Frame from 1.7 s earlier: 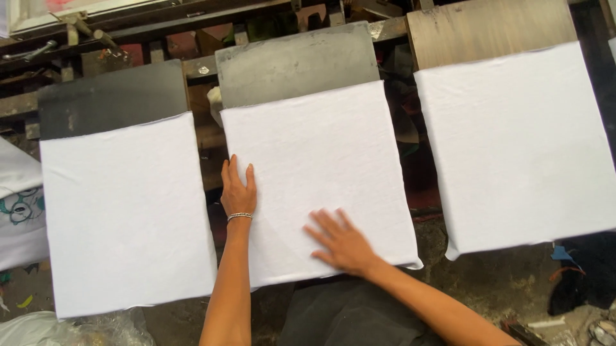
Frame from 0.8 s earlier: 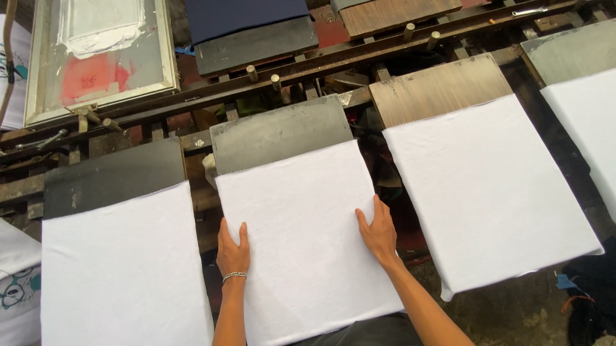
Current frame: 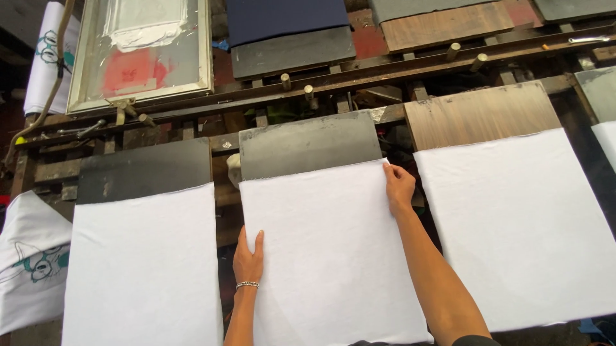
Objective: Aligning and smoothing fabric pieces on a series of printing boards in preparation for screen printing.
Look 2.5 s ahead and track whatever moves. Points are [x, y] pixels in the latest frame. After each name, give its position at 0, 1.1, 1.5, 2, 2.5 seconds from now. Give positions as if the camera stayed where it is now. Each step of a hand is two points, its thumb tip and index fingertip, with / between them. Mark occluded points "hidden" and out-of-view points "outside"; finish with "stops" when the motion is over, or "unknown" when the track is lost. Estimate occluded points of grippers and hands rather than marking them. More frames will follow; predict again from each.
white fabric piece: [325, 258] [329, 256] [328, 253] [330, 255] [330, 245]
left hand: [260, 234]/[246, 226] [253, 292]/[260, 301] [257, 297]/[259, 306] [257, 307]/[260, 324] [294, 342]/[296, 340]
right hand: [385, 165]/[383, 167] [408, 292]/[411, 295] [416, 291]/[410, 305] [417, 303]/[415, 315] [420, 294]/[414, 310]

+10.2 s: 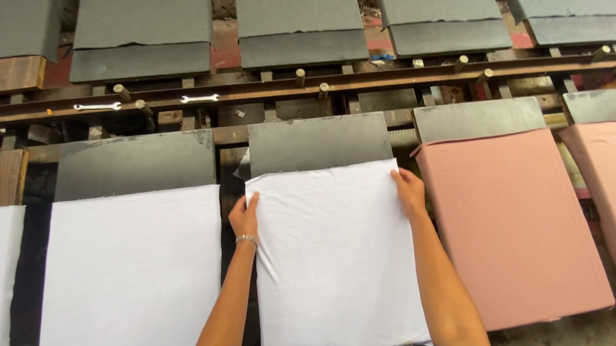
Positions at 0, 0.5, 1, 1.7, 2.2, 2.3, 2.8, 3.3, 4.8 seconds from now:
white fabric piece: [337, 255] [336, 258] [332, 256] [332, 255] [331, 252] [331, 252] [332, 246] [339, 255] [347, 269]
left hand: [258, 196]/[251, 196] [244, 180]/[244, 181] [247, 177]/[247, 181] [248, 177]/[246, 178] [313, 211]/[294, 189] [309, 194]/[289, 174] [324, 244]/[318, 221] [316, 260]/[303, 235] outside
right hand: [391, 173]/[395, 172] [412, 157]/[413, 160] [403, 158]/[403, 161] [398, 157]/[400, 156] [345, 183]/[358, 164] [346, 175]/[360, 157] [335, 241]/[340, 215] [325, 290]/[335, 261] outside/[404, 338]

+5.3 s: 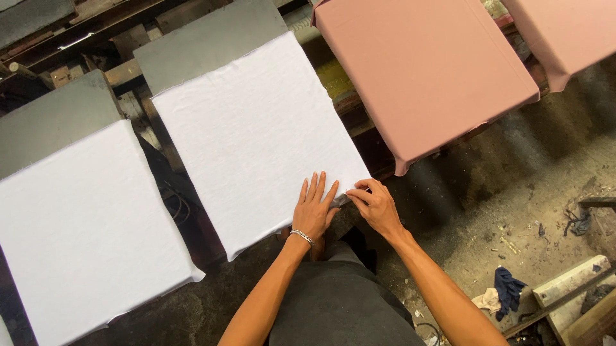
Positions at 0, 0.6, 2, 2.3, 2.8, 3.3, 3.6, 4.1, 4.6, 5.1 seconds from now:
small paper label: [342, 200] [360, 218] [341, 182] [348, 182] [348, 181] [347, 183] [340, 184] [343, 182] [343, 182] hidden
left hand: [337, 206]/[338, 180] [353, 233]/[343, 190] [342, 220]/[337, 190] [334, 221]/[337, 191] [332, 220]/[337, 192] [334, 221]/[339, 188] [328, 222]/[336, 192] [312, 224]/[307, 188] stops
right hand: [348, 195]/[348, 194] [370, 216]/[367, 214] [346, 181]/[346, 169] [334, 201]/[337, 177] [330, 208]/[334, 181] [335, 204]/[339, 179] [342, 197]/[346, 174] [326, 205]/[331, 183] stops

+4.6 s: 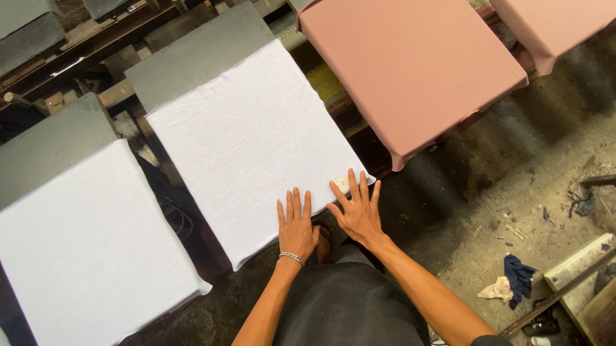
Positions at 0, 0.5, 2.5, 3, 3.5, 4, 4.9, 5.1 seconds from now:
pink fabric piece: [411, 65] [411, 65] [411, 65] [408, 41] [406, 50] [397, 59] [407, 47] [411, 41]
left hand: [317, 229]/[308, 193] [318, 227]/[308, 192] [341, 54]/[310, 47] outside/[307, 24] [302, 24]/[302, 32] [287, 22]/[282, 27] [390, 42]/[365, 37] [424, 96]/[401, 83]
right hand: [328, 207]/[331, 185] [325, 206]/[330, 183] [449, 186]/[450, 180] [497, 44]/[501, 42] outside outside [416, 43]/[405, 23] [455, 94]/[441, 71]

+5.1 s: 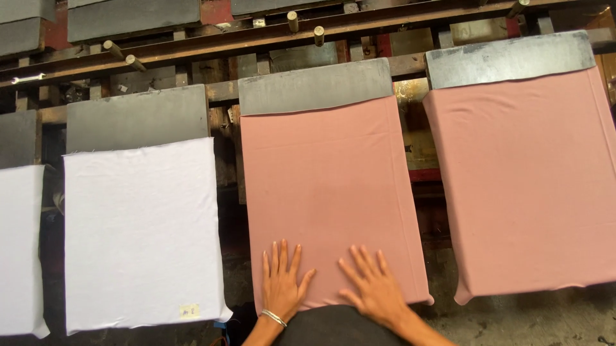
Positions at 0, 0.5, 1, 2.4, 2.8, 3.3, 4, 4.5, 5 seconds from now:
pink fabric piece: [332, 204] [331, 206] [327, 217] [343, 185] stops
left hand: [314, 267]/[300, 241] [298, 281]/[284, 259] [264, 316]/[254, 290] [442, 303]/[436, 281] [514, 257]/[498, 241] [516, 195]/[507, 170] [516, 202]/[500, 175] [508, 209]/[494, 183] [505, 229]/[488, 202]
right hand: [340, 287]/[339, 254] [328, 272]/[343, 239] [356, 305]/[371, 272] [532, 225]/[576, 224] [538, 113]/[573, 102] [528, 190]/[543, 156] [572, 230]/[603, 202] [569, 121]/[597, 103] [591, 248]/outside

